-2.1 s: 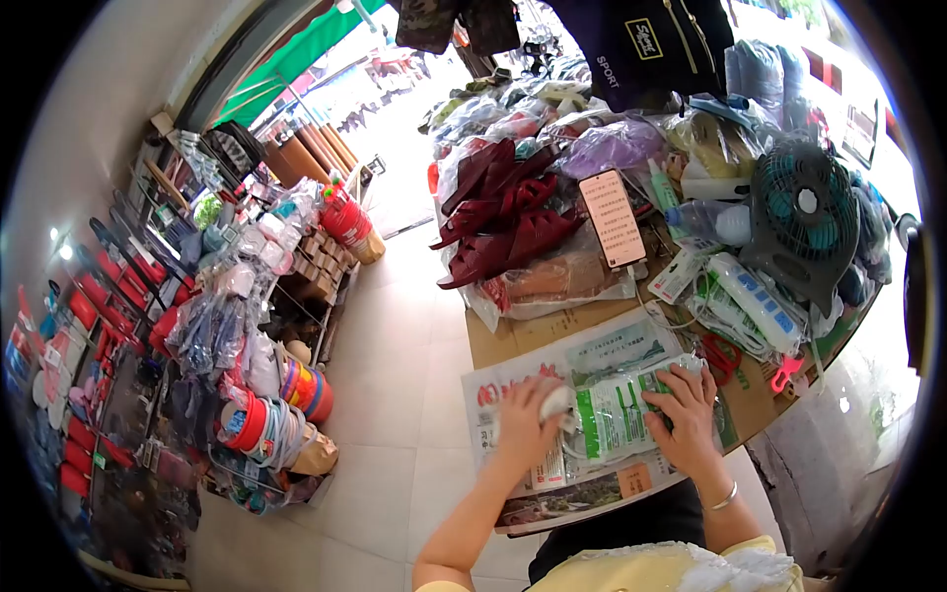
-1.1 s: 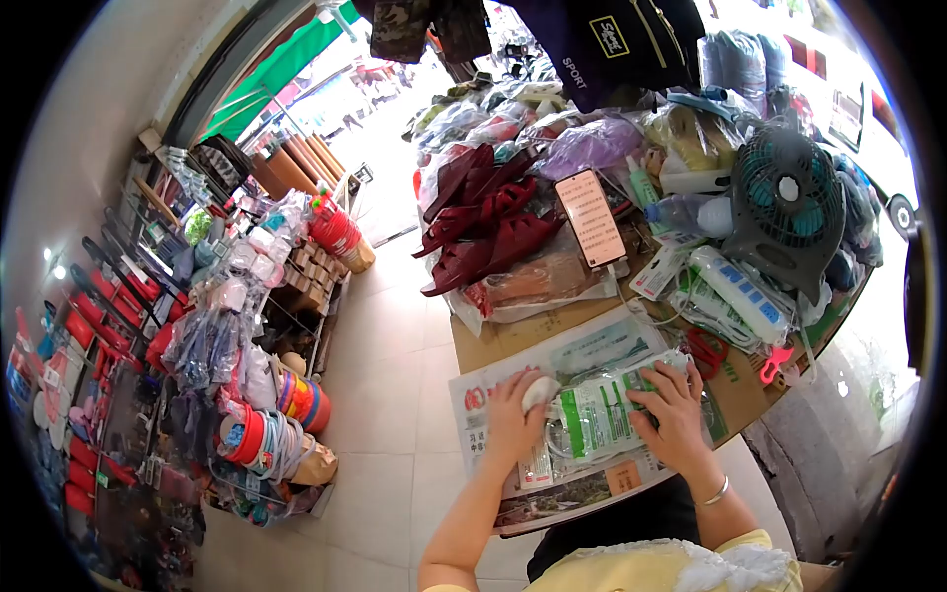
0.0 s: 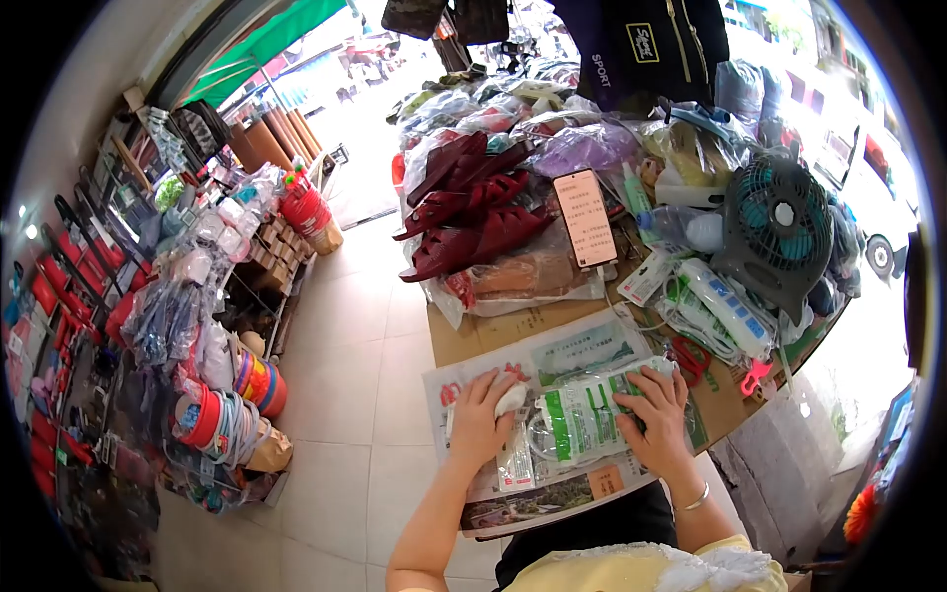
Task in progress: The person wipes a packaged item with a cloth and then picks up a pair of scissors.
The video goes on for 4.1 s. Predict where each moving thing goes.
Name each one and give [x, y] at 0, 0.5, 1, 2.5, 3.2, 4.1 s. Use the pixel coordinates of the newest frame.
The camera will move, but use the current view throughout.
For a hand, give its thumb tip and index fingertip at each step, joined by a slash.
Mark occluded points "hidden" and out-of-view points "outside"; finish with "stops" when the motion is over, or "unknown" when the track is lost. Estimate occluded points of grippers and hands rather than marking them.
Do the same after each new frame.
white cloth: [511, 400] [596, 442] [535, 422] [613, 393] [541, 423] [644, 364]
left hand: [507, 412]/[512, 377] [580, 476]/[573, 397] [564, 463]/[527, 404] stops
right hand: [619, 418]/[619, 401] [591, 459]/[610, 412] [549, 438]/[533, 410] [620, 412]/[615, 382] [561, 437]/[548, 412] [645, 385]/[645, 360]

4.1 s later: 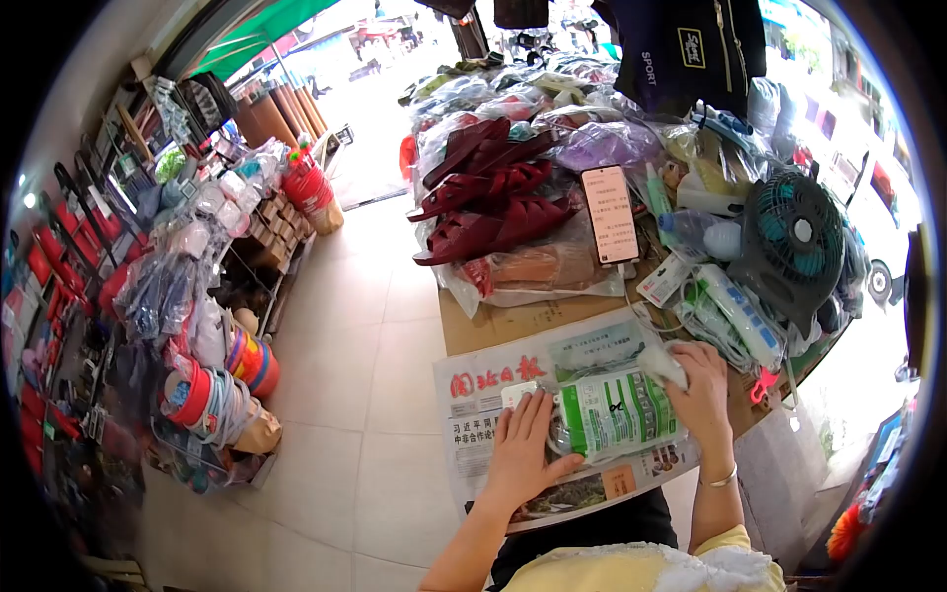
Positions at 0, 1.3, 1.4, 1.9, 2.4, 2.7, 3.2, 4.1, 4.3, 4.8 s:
white cloth: [663, 366] [663, 373] [614, 397] [669, 377] [635, 401] [604, 406] [665, 378] [587, 438] [666, 395] [633, 418]
right hand: [662, 386]/[664, 362] [668, 390]/[671, 371] [621, 413]/[621, 389] [667, 401]/[672, 380] [639, 427]/[641, 401] [615, 429]/[617, 404] [668, 401]/[673, 376] [603, 458]/[604, 434] [663, 422]/[669, 397] [633, 443]/[640, 418]

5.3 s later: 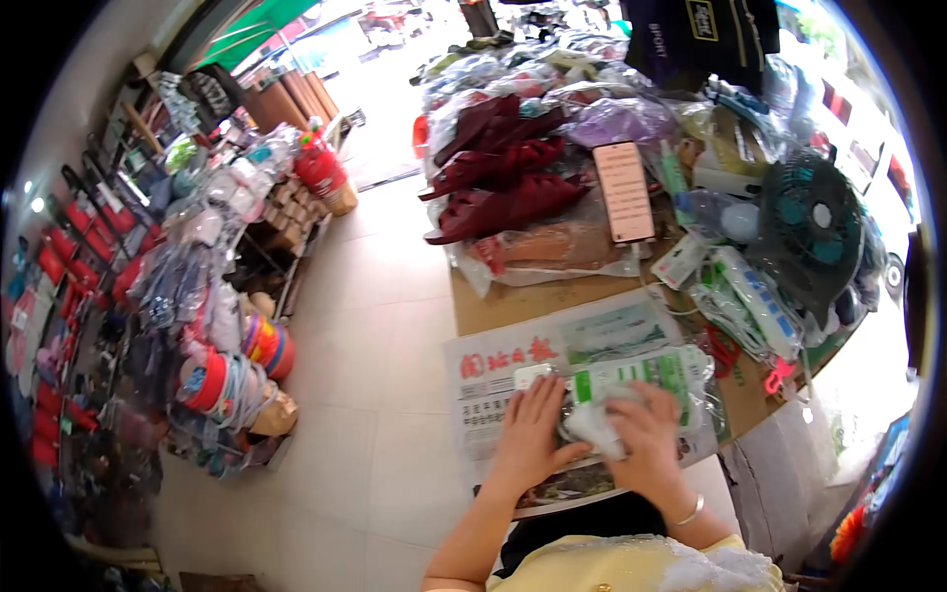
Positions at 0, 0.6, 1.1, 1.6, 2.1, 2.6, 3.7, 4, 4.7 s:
white cloth: [595, 425] [602, 415] [587, 411] [630, 384] [689, 360] [689, 368] [632, 414] [656, 396] [626, 413]
right hand: [607, 447]/[610, 423] [614, 437]/[610, 416] [610, 427]/[610, 403] [633, 407]/[639, 384] [684, 387]/[694, 362] [684, 394]/[689, 374] [636, 433]/[640, 413] [655, 418]/[661, 397] [638, 430]/[643, 407]

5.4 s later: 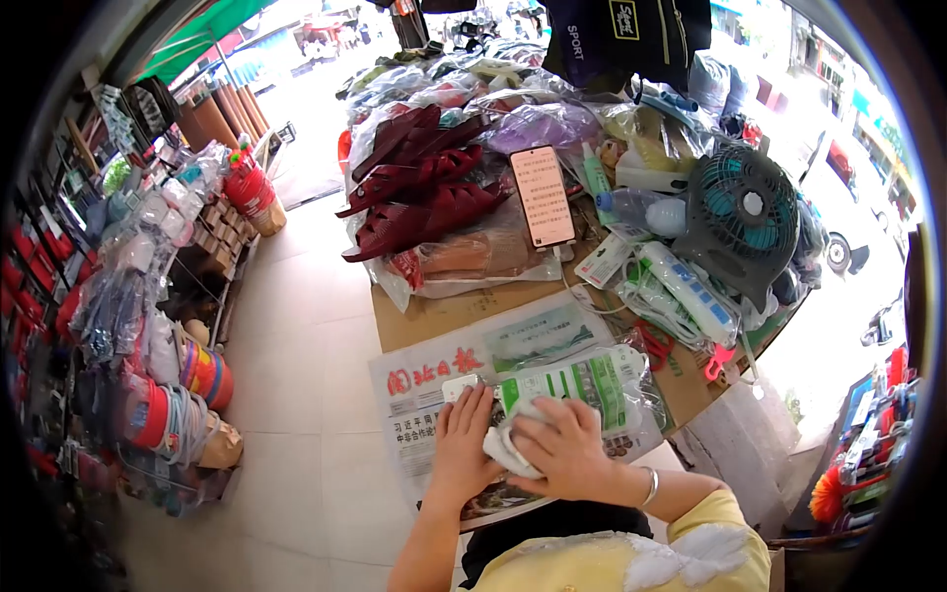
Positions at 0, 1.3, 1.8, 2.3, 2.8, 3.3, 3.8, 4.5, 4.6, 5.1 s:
white cloth: [512, 445] [515, 425] [567, 390] [638, 359] [594, 378] [545, 406] [521, 423] [540, 414] [587, 388] [524, 425]
right hand: [518, 471]/[520, 435] [535, 442]/[534, 429] [578, 411]/[580, 395] [629, 383]/[630, 371] [603, 398]/[604, 384] [561, 425]/[560, 414] [538, 440]/[537, 425] [553, 434]/[553, 423] [598, 407]/[599, 394] [541, 443]/[540, 430]

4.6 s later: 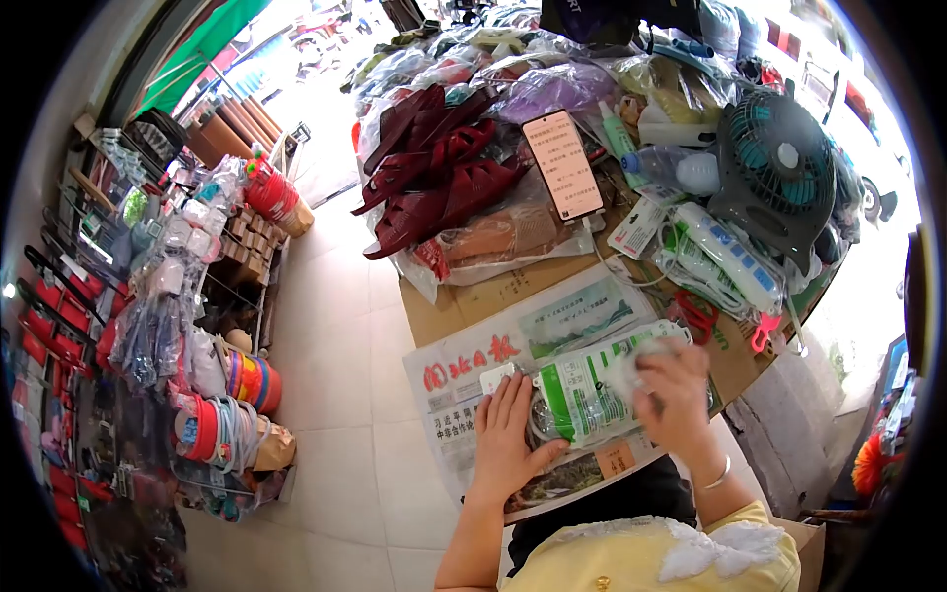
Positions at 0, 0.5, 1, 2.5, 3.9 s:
white cloth: [627, 371] [563, 417] [557, 416] [586, 395] [633, 352]
right hand: [640, 392]/[640, 378] [581, 434]/[580, 421] [585, 424]/[584, 416] [600, 414]/[600, 403] [641, 376]/[642, 366]

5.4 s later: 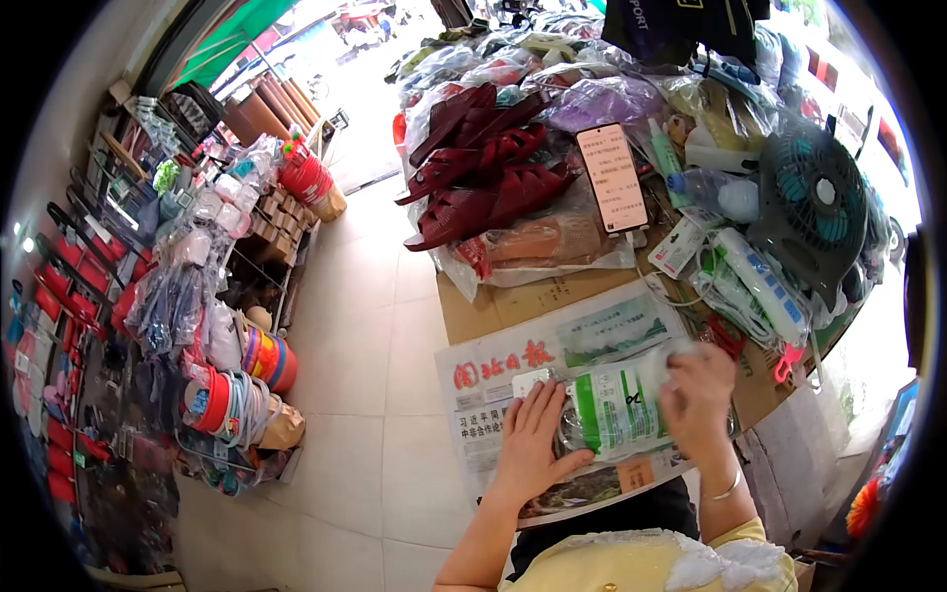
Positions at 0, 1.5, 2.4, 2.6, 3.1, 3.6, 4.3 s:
white cloth: [660, 370] [585, 429] [675, 364] [691, 357] stops
right hand: [665, 389]/[668, 378] [599, 450]/[606, 438] [675, 389]/[684, 377] [690, 380]/[696, 367] stops

